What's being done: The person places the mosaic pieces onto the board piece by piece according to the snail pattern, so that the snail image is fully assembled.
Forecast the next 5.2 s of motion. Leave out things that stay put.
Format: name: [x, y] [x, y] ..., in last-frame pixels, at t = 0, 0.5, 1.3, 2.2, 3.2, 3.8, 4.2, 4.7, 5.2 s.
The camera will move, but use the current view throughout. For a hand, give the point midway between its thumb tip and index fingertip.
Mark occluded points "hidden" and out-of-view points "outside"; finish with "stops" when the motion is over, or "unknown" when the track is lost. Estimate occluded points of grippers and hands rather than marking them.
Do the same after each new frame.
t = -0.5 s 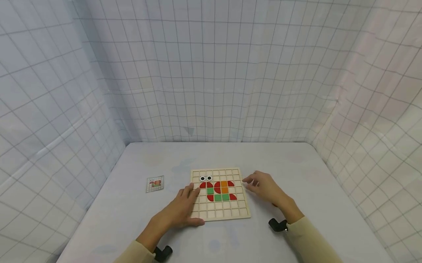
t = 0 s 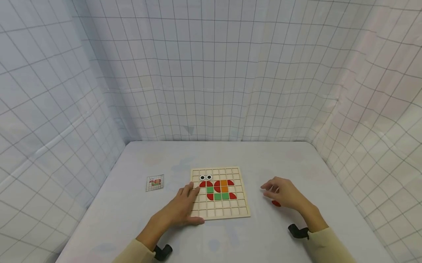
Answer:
red quarter-circle mosaic piece: [276, 203] [275, 201] [275, 202] [271, 196] [267, 198] [261, 195] [252, 191] [243, 188] [236, 188]
right hand: [256, 192] [266, 202] [266, 204] [264, 197] [261, 197] [254, 194] [246, 191] [236, 187] [229, 186]

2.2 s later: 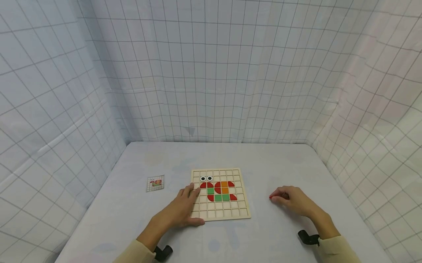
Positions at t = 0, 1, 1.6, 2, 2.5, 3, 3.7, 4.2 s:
red quarter-circle mosaic piece: [271, 197] [267, 200] [261, 197] [253, 193] [243, 189] [236, 189] [233, 190] [232, 190]
right hand: [264, 199] [261, 199] [254, 196] [247, 193] [236, 188] [230, 188] stops

